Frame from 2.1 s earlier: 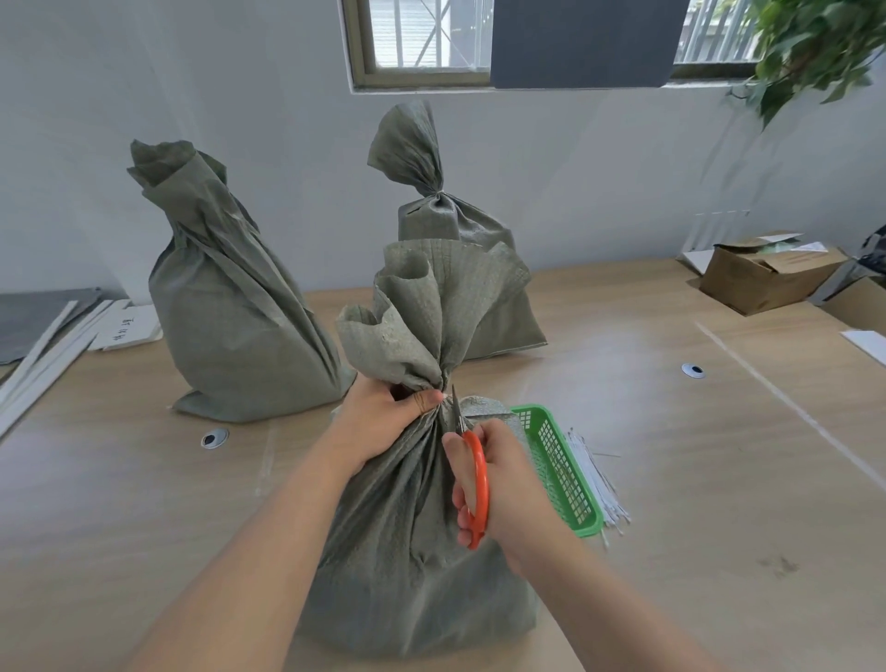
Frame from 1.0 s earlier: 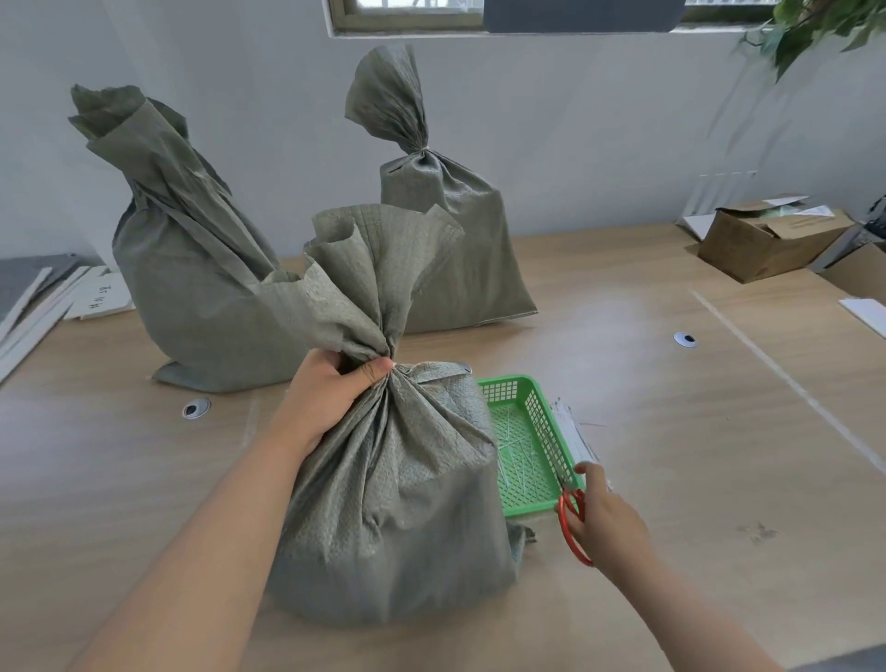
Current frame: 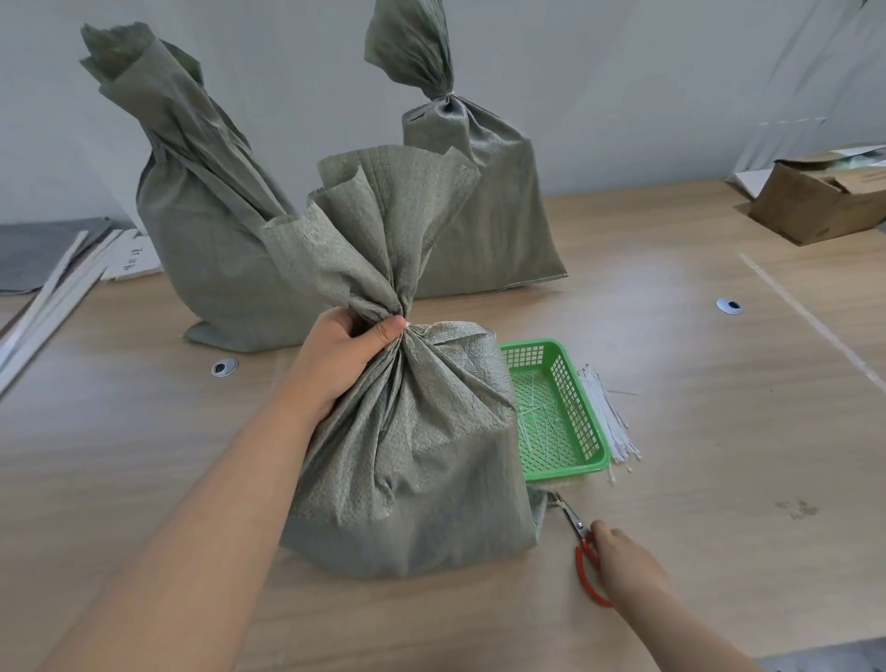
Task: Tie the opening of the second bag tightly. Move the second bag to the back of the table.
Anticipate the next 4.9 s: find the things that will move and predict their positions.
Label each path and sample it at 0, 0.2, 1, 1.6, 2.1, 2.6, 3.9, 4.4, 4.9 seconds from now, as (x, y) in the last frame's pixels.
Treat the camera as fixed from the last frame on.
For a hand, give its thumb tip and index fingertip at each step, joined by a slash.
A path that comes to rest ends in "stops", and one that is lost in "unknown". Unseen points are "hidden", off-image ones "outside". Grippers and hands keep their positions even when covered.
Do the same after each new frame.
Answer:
boxy gray-green woven sack: (408, 423) (408, 420) (390, 426) (393, 420) (391, 414) (557, 335) (748, 169) (681, 170) (663, 183)
left hand: (402, 315)/(400, 314) (402, 315)/(399, 316) (269, 421)/(282, 389) (304, 557)/(320, 482) (327, 499)/(302, 455) (552, 367)/(517, 340) (785, 177)/(740, 140) (698, 190)/(670, 152) (675, 202)/(643, 170)
right hand: (587, 544)/(592, 542) (588, 522)/(586, 514) (469, 419)/(473, 366) (456, 422)/(448, 401) (471, 403)/(474, 350) (712, 303)/(705, 258) (839, 152)/(843, 122) (741, 165)/(753, 134) (722, 176)/(732, 147)

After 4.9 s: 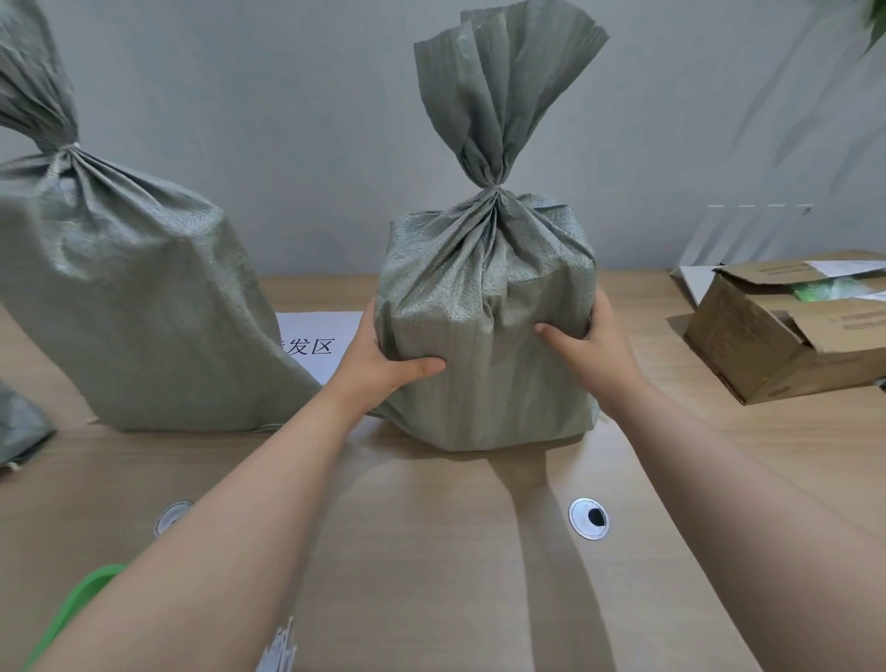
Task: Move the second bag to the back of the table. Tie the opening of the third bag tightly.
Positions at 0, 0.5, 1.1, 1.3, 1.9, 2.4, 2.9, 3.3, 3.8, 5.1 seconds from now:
boxy gray-green woven sack: (489, 305) (489, 302) (512, 311) stops
tall gray-green woven sack: (17, 427) (17, 427) (17, 427) (17, 427) (17, 427) (17, 427) (17, 427) (17, 427) (17, 427) outside
left hand: (441, 367)/(407, 298) (433, 358)/(394, 292) (386, 505)/(335, 402) outside/(230, 525) unknown
right hand: (538, 327)/(562, 275) (557, 323)/(593, 266) (538, 476)/(572, 369) (499, 631)/(535, 470) unknown

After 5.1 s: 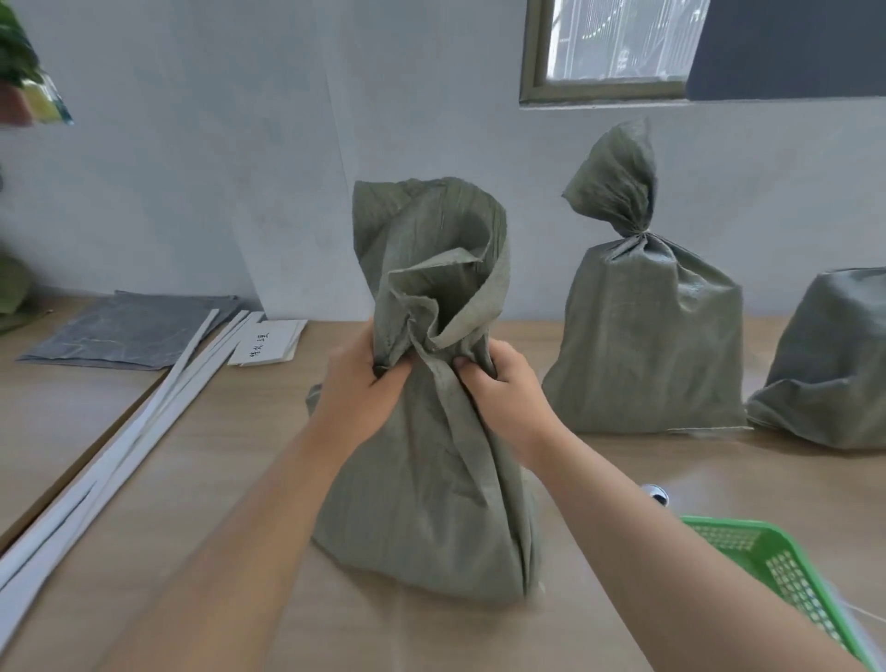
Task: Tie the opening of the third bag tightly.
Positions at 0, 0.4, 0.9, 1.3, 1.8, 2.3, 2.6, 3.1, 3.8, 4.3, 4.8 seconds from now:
tall gray-green woven sack: (429, 450) (515, 609) outside outside outside outside outside outside outside outside outside
left hand: (412, 350)/(414, 339) (535, 494)/(530, 462) (707, 618)/(709, 573) outside/(700, 573) outside/(737, 633) outside outside/(804, 622) (774, 649)/(797, 671) (828, 613)/(817, 630) (808, 573)/(768, 569) (802, 567)/(757, 562)
right hand: (462, 359)/(454, 371) (599, 508)/(577, 493) (748, 642)/(716, 602) outside/(717, 590) (778, 641)/(798, 618) (794, 629)/(779, 568) (831, 578)/(856, 580) (810, 611)/(785, 566) outside outside/(859, 593) outside/(867, 615)

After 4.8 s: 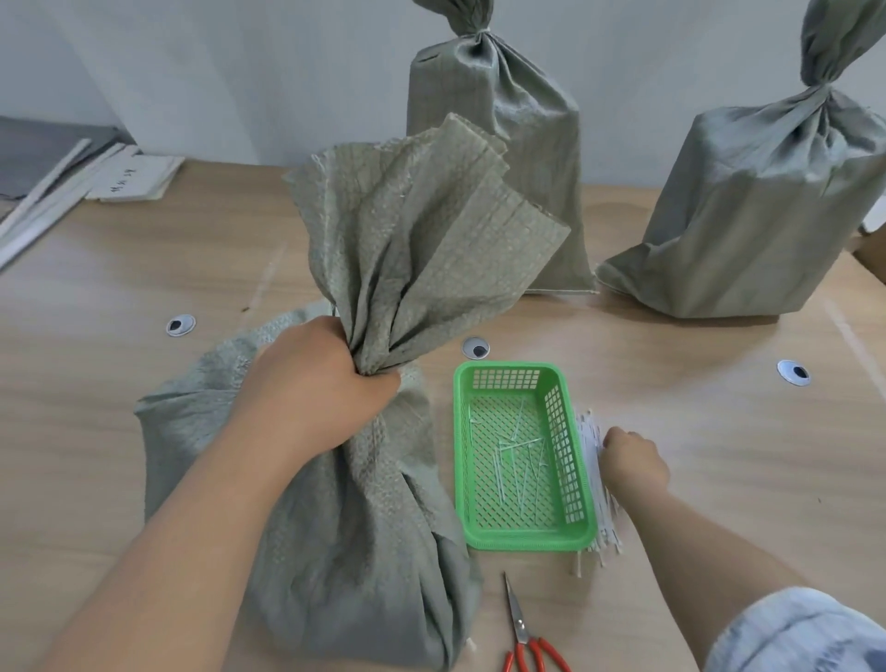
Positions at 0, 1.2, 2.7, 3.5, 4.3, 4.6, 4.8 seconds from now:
tall gray-green woven sack: (339, 485) (280, 537) (191, 567) (195, 541) (203, 543) (199, 546) (215, 546)
white zip tie: hidden (472, 366) hidden hidden hidden (267, 433) (279, 423)
left hand: (395, 360)/(369, 357) (367, 406)/(355, 367) (256, 449)/(256, 369) (238, 400)/(185, 400) (207, 410)/(228, 379) (247, 432)/(231, 429) (263, 412)/(243, 404)
right hand: (623, 452)/(612, 449) (491, 399)/(483, 398) (276, 411)/(246, 454) (233, 361)/(281, 408) (310, 399)/(317, 402) (304, 404)/(272, 401) (297, 401)/(291, 395)

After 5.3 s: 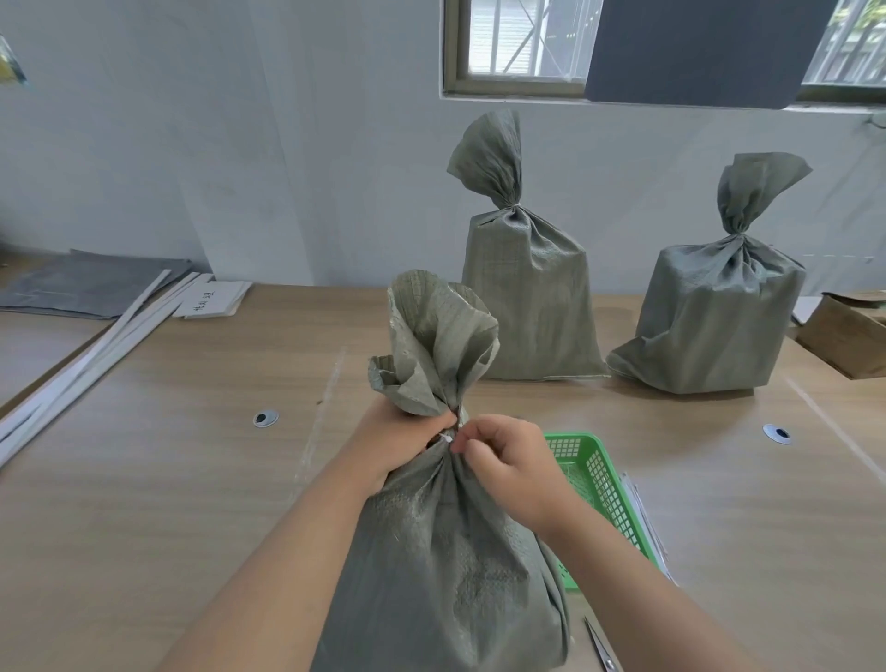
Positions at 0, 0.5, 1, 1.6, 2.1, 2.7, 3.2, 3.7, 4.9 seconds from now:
white zip tie: (447, 438) (461, 426) (490, 398) (471, 402) (452, 423) (437, 424) (430, 425) (392, 451) (407, 453)
left hand: (453, 416)/(448, 418) (447, 389)/(437, 381) (449, 394)/(440, 385) (454, 400)/(444, 385) (468, 406)/(448, 390) (453, 422)/(438, 391) (456, 415)/(430, 406) (454, 420)/(435, 406) (453, 427)/(443, 417)
right hand: (469, 447)/(460, 463) (488, 428)/(509, 454) (544, 415)/(538, 437) (504, 417)/(484, 403) (472, 428)/(445, 413) (459, 442)/(446, 433) (442, 452)/(440, 447) (441, 451)/(443, 445) (417, 460)/(449, 451)

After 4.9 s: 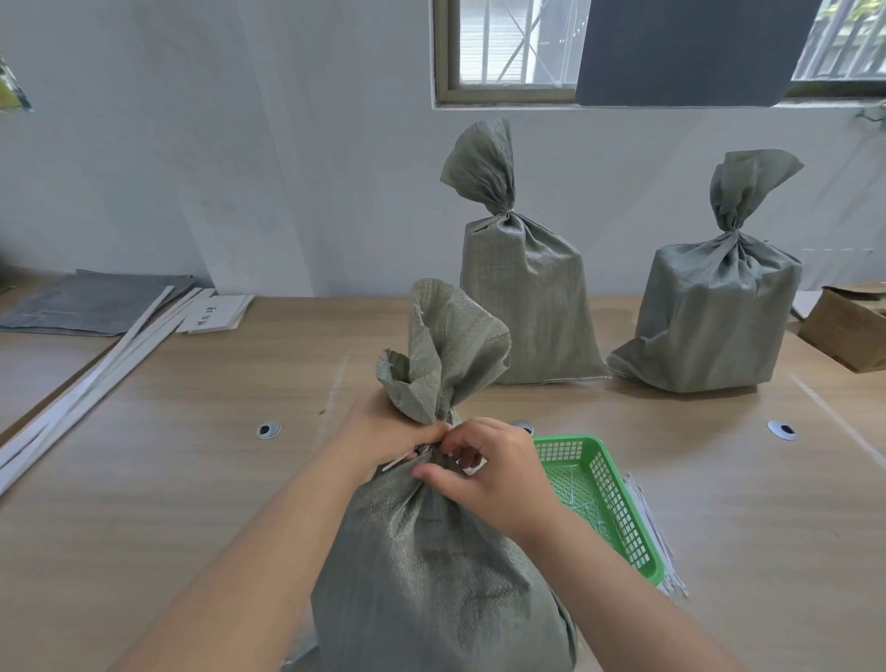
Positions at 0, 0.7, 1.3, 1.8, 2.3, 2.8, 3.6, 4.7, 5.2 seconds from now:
white zip tie: (404, 460) (426, 447) (446, 435) (456, 432) (448, 442) (445, 444) (446, 435) (460, 445) (464, 446)
left hand: (449, 433)/(439, 423) (446, 424)/(441, 426) (471, 437)/(444, 435) (459, 442)/(444, 431) (452, 440)/(455, 426) (452, 437)/(447, 445) (452, 436)/(447, 443) (466, 448)/(457, 451) (455, 455)/(439, 455)
right hand: (413, 467)/(445, 456) (442, 436)/(456, 458) (447, 439)/(447, 471) (458, 457)/(450, 448) (459, 442)/(451, 436) (455, 434)/(451, 424) (456, 436)/(446, 429) (465, 446)/(461, 460) (485, 440)/(484, 456)

